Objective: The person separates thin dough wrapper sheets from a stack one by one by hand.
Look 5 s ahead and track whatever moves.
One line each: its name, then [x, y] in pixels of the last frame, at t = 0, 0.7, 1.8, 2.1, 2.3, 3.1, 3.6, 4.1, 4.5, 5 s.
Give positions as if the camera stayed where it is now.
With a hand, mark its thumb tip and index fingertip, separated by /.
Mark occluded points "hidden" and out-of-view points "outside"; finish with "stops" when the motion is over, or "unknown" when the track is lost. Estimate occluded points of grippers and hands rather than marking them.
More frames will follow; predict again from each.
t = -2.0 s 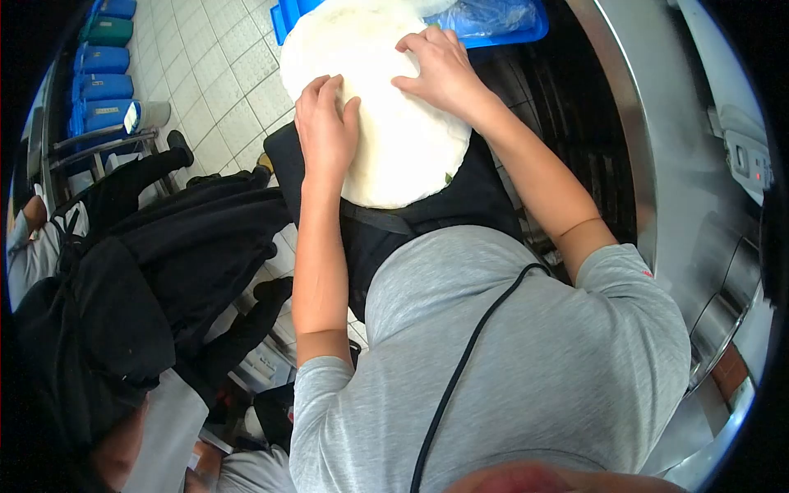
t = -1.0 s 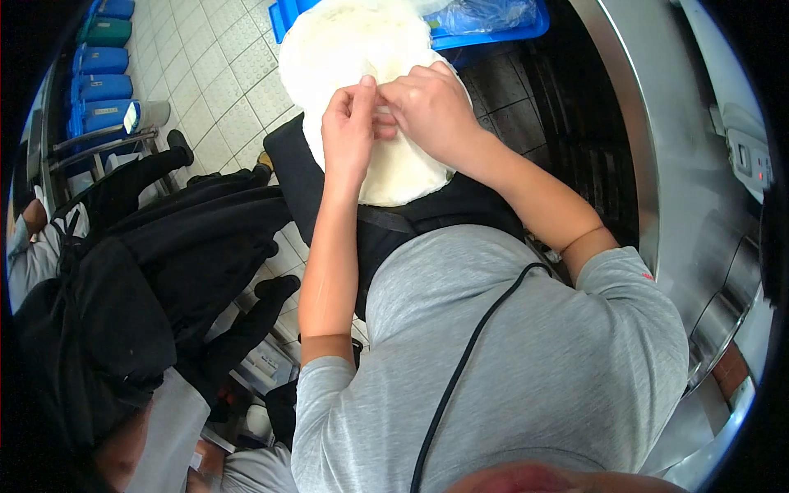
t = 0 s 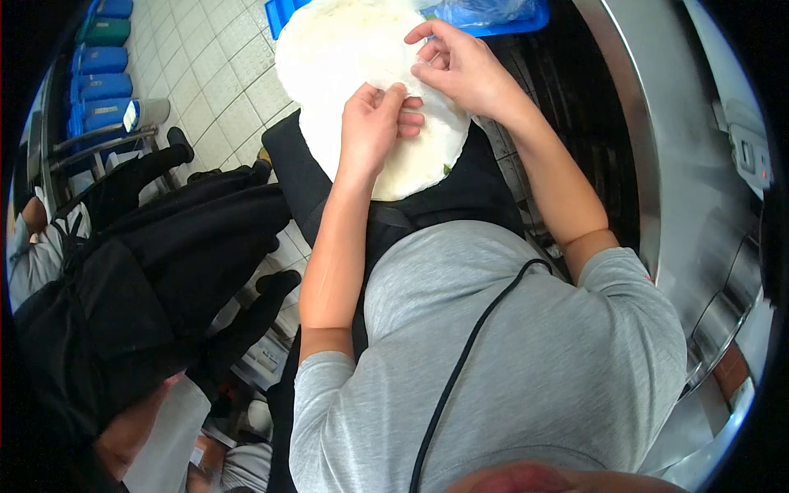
thin round dough wrapper sheet: [394, 133] [396, 126] [395, 123] [396, 123] [395, 125] [396, 124] [396, 124] [394, 125] [382, 129] [377, 137]
left hand: [403, 83]/[408, 90] [377, 87]/[385, 95] [363, 50]/[352, 65] [361, 50]/[345, 58] [362, 53]/[347, 59] [358, 54]/[347, 64] [346, 60]/[335, 74] [344, 95]/[336, 120] [318, 100]/[318, 77] [322, 116]/[323, 98]
right hand: [415, 69]/[411, 44] [380, 57]/[382, 28] [381, 44]/[372, 25] [376, 46]/[368, 30] unknown

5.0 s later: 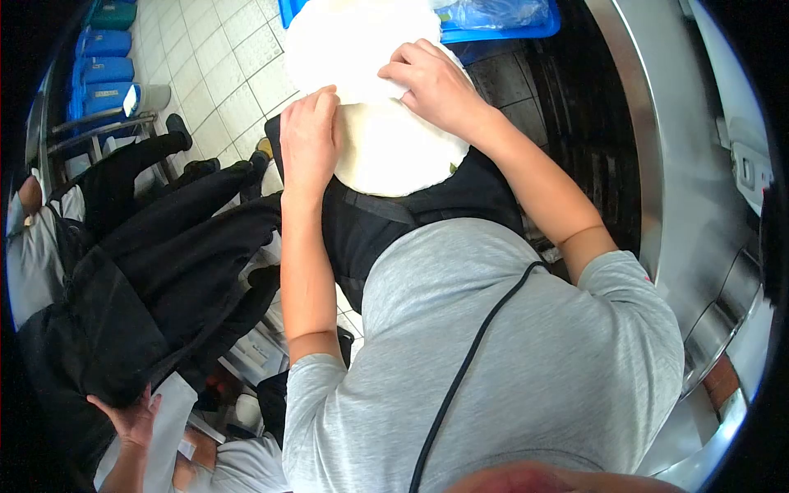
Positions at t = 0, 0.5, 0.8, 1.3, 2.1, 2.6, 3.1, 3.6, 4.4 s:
thin round dough wrapper sheet: [387, 133] [395, 148] [392, 146] [391, 147] [395, 146] [404, 148] [391, 155] [370, 150] [372, 157]
left hand: [332, 108]/[334, 90] [363, 144]/[359, 124] [367, 150]/[340, 121] [341, 154]/[328, 140] [355, 144]/[347, 145] [391, 171]/[391, 158] [368, 169]/[348, 157] [310, 136]/[304, 137] [339, 159]/[334, 147]
right hand: [401, 88]/[387, 75] [417, 115]/[399, 99] [427, 111]/[403, 92] [407, 105]/[377, 91] [423, 104]/[397, 92] [428, 132]/[396, 112] [410, 128]/[385, 113] [384, 120]/[374, 108] [396, 129]/[376, 118]

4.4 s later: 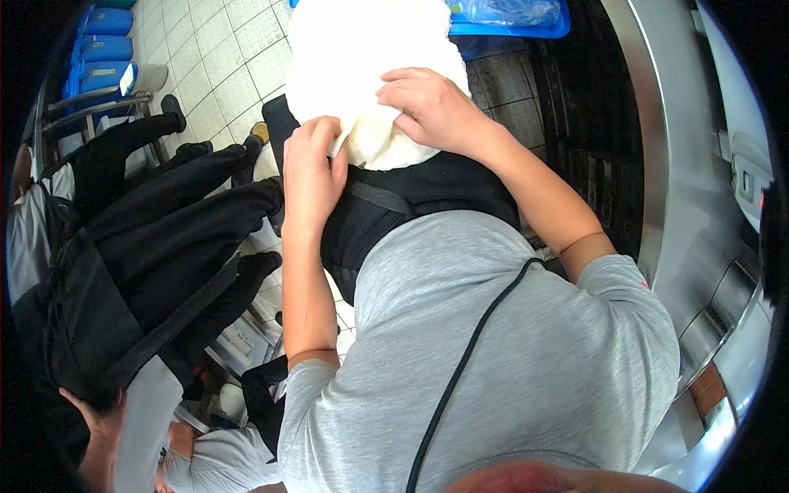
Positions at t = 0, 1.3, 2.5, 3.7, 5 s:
thin round dough wrapper sheet: [376, 138] [390, 143] [403, 148] [399, 173] [411, 121]
left hand: [341, 138]/[337, 126] [347, 159]/[350, 140] [375, 161]/[384, 120] [386, 177]/[382, 138] [371, 120]/[378, 134]
right hand: [402, 111]/[383, 99] [429, 107]/[409, 84] [410, 125]/[404, 120] [401, 151]/[371, 134] [411, 151]/[385, 133]

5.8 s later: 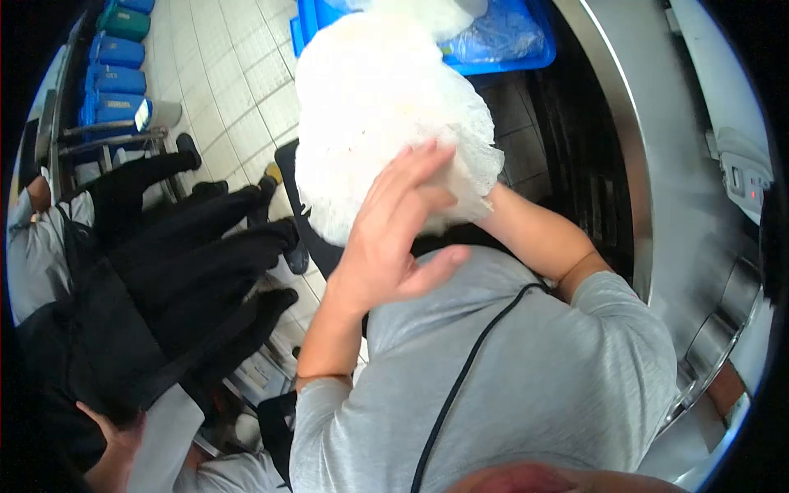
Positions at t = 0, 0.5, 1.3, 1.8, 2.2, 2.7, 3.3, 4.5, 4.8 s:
thin round dough wrapper sheet: [401, 158] outside outside outside outside outside outside hidden hidden
left hand: [463, 239]/[448, 200] [472, 243]/[467, 207] [461, 208]/[449, 186] [512, 193]/[546, 200] [465, 183]/[483, 156] [393, 139]/[385, 126] [352, 82]/[345, 69] [333, 111]/[337, 101] [333, 128]/[336, 113]
right hand: [399, 117]/[358, 129] outside outside [402, 39]/[421, 20] [388, 69]/[390, 55] [384, 74]/[385, 59] [388, 74]/[381, 73] [372, 86]/[358, 78] [375, 97]/[370, 99]

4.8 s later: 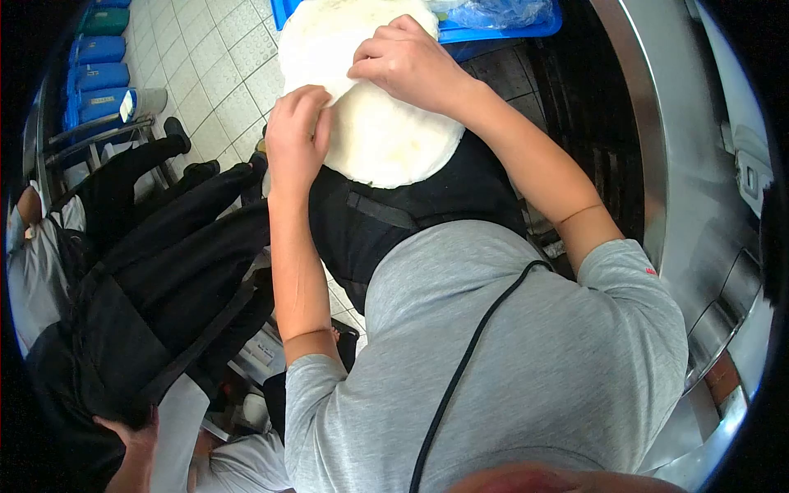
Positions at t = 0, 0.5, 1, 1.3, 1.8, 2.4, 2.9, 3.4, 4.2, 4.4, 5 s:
thin round dough wrapper sheet: [385, 121] [385, 121] [384, 121] [377, 116] [375, 117] [379, 122] [379, 129] [378, 134] [368, 140] [377, 146] [381, 143]
left hand: [324, 107]/[326, 91] [302, 118]/[302, 105] [293, 121]/[294, 110] [296, 127]/[293, 113] [310, 130]/[296, 127] [324, 135]/[308, 141] [339, 150]/[328, 144] [345, 153]/[330, 152] [342, 143]/[350, 144] [306, 121]/[323, 124] [340, 106]/[331, 100]
right hand: [367, 72]/[361, 74] [385, 51]/[376, 50] [389, 46]/[378, 45] [408, 45]/[399, 42] [418, 55]/[404, 52] [422, 65]/[411, 52] [428, 87]/[430, 82] [416, 117]/[413, 104] [371, 148]/[384, 144] [368, 88]/[370, 74] [360, 90]/[351, 80]

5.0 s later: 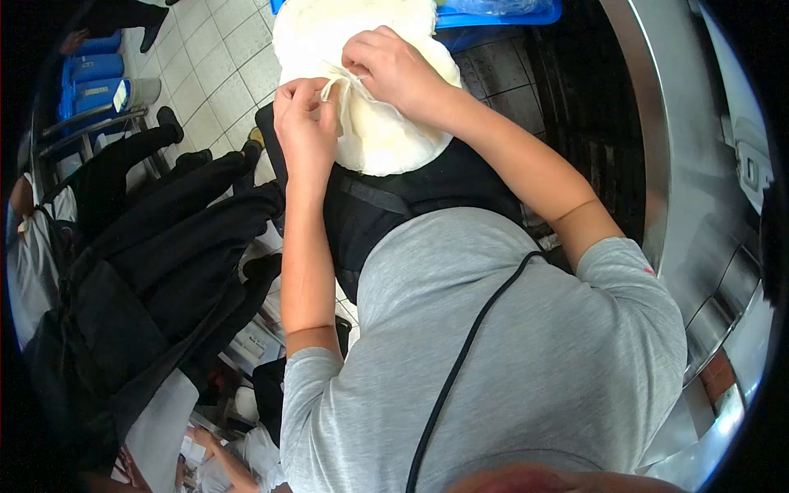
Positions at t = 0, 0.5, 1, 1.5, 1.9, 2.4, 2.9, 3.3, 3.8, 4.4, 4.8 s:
thin round dough wrapper sheet: [374, 121] [375, 126] [384, 142] [391, 163] [403, 193] [416, 238] [442, 91] [425, 98] outside outside outside
left hand: [333, 87]/[324, 81] [348, 107]/[341, 96] [354, 144]/[359, 127] [377, 173]/[376, 159] [385, 204]/[389, 187] [379, 271]/[396, 231] [334, 116]/[349, 105] [345, 117]/[356, 119] [347, 109]/[353, 112] [353, 107]/[359, 112] [349, 87]/[350, 96]
right hand: [354, 70]/[345, 61] [362, 82]/[353, 75] [374, 109]/[367, 102] [396, 141]/[393, 141] [414, 174]/[413, 174] [442, 238]/[431, 228] [462, 43]/[425, 38] [460, 41]/[417, 32] outside outside outside

